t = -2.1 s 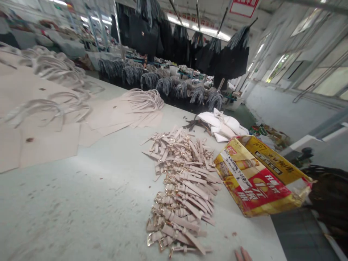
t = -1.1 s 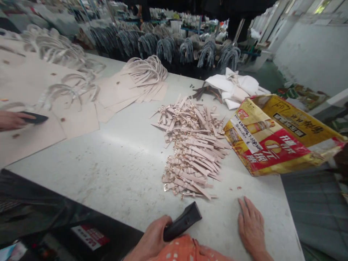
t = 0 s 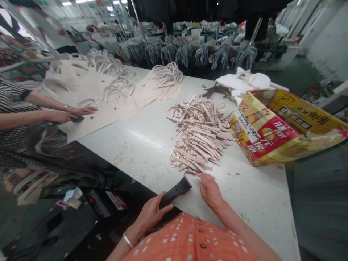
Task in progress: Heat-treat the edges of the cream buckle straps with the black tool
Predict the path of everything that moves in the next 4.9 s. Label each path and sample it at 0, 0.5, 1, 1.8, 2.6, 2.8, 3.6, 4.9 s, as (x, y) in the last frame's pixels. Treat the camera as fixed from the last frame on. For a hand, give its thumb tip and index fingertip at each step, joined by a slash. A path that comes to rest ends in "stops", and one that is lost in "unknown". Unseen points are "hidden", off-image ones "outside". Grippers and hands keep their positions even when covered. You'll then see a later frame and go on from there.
black nozzle tool with hose: (176, 192) (170, 195) (174, 193) (170, 194) (178, 198) (180, 196) (180, 194) (186, 198)
cream buckle strap: (198, 173) (198, 178) (201, 189) (200, 187) (198, 189) (198, 189) (198, 190) (202, 189)
left hand: (171, 206)/(168, 196) (166, 210)/(165, 201) (170, 207)/(169, 197) (166, 207)/(164, 198) (169, 213)/(171, 201) (173, 210)/(174, 202) (170, 206)/(171, 202) (180, 211)/(177, 205)
right hand: (203, 184)/(197, 175) (195, 178)/(196, 178) (195, 192)/(194, 190) (192, 190)/(191, 181) (198, 192)/(194, 188) (197, 191)/(194, 188) (196, 190)/(195, 189) (206, 193)/(197, 177)

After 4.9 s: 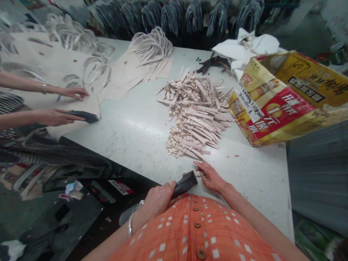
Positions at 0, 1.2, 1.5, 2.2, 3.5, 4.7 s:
black nozzle tool with hose: (184, 184) (175, 176) (179, 174) (174, 173) (182, 181) (163, 181)
cream buckle strap: (200, 174) (200, 172) (199, 173) (198, 173) (199, 176) (244, 169)
left hand: (179, 197)/(175, 192) (168, 189)/(165, 186) (172, 187)/(169, 183) (169, 185)/(165, 183) (175, 195)/(172, 190) (157, 196)/(156, 191)
right hand: (205, 178)/(194, 163) (204, 177)/(195, 161) (202, 177)/(194, 166) (198, 173)/(196, 173) (197, 179)/(193, 169) (192, 155)/(187, 150)

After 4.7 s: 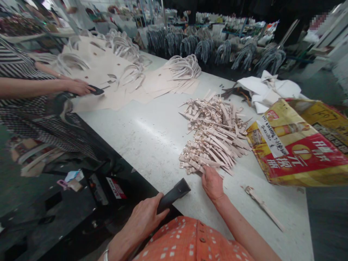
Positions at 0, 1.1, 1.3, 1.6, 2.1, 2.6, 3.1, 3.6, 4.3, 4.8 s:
black nozzle tool with hose: (174, 195) (186, 193) (186, 191) (190, 194) (188, 189) (183, 190) (188, 194) (186, 192) (193, 199) (191, 200)
cream buckle strap: (202, 170) (202, 190) (203, 188) (204, 188) (204, 190) (203, 190) (204, 189) stops
left hand: (166, 210)/(164, 204) (175, 206)/(178, 198) (174, 205)/(177, 198) (176, 206)/(180, 199) (177, 200)/(177, 196) (174, 200)/(173, 196) (180, 205)/(179, 199) (177, 204)/(176, 201) (183, 213)/(184, 205) (182, 212)/(181, 208)
right hand: (207, 174)/(203, 167) (206, 191)/(204, 189) (206, 191)/(203, 188) (206, 191)/(203, 188) (206, 191)/(204, 188) (206, 191)/(204, 188) (207, 191)/(205, 188) (206, 190)/(205, 188) (207, 190)/(205, 188) (207, 190)/(205, 182)

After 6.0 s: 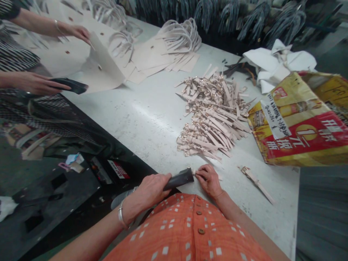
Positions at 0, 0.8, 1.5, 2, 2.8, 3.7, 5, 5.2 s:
black nozzle tool with hose: (179, 179) (173, 179) (171, 180) (172, 181) (182, 177) (188, 175) (191, 174) (186, 170)
left hand: (169, 188)/(169, 186) (163, 193)/(162, 188) (163, 194)/(162, 190) (164, 195)/(163, 190) (172, 188)/(172, 185) (179, 188)/(177, 182) (181, 183)/(180, 178) (176, 181)/(174, 176)
right hand: (197, 175)/(195, 174) (196, 176)/(192, 173) (189, 173)/(192, 174) (189, 173)/(186, 172) (199, 176)/(197, 172) (201, 177)/(200, 163) (203, 178)/(200, 163) (209, 177)/(207, 165)

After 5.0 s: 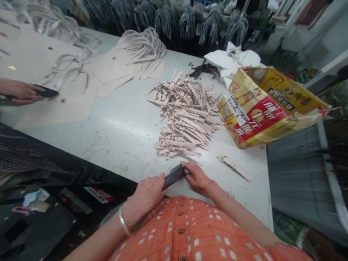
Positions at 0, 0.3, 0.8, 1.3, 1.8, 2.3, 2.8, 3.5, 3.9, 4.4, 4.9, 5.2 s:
black nozzle tool with hose: (173, 176) (168, 174) (155, 177) (155, 180) (160, 183) (174, 177) (175, 175) (162, 170) (167, 175) (161, 180) (166, 183) (169, 182)
cream buckle strap: (186, 171) (188, 172) (226, 162) (229, 165) stops
left hand: (164, 188)/(163, 183) (158, 187)/(155, 183) (147, 191)/(143, 189) (147, 196)/(144, 192) (152, 198)/(149, 196) (165, 190)/(166, 183) (166, 186)/(168, 180) (154, 182)/(152, 179) (158, 187)/(157, 183) (151, 194)/(149, 190) (156, 194)/(155, 192) (157, 195)/(157, 190)
right hand: (186, 177)/(181, 163) (191, 174)/(187, 163) (212, 163)/(211, 155) unknown

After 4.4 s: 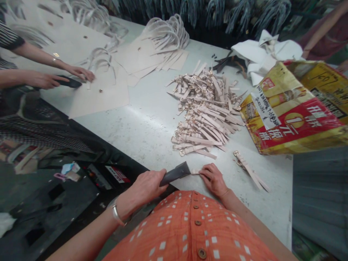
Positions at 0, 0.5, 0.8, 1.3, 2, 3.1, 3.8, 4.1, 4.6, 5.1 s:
black nozzle tool with hose: (176, 174) (180, 177) (183, 177) (181, 176) (183, 177) (183, 175) (195, 174) (191, 175) (190, 166) (196, 171)
cream buckle strap: (202, 173) (202, 172) (206, 173) (208, 171) (208, 169) (204, 172) (207, 167) (207, 171) (204, 170) (209, 169)
left hand: (165, 185)/(163, 181) (170, 187)/(169, 184) (171, 187)/(171, 182) (171, 187)/(170, 182) (172, 187)/(171, 182) (174, 185)/(172, 182) (184, 185)/(185, 178) (181, 185)/(183, 177) (180, 177)/(178, 173) (185, 183)/(184, 178)
right hand: (202, 175)/(198, 174) (199, 174)/(197, 171) (198, 174)/(197, 174) (198, 171)/(199, 174) (198, 168)/(198, 170) (204, 174)/(202, 171) (207, 172)/(203, 163) stops

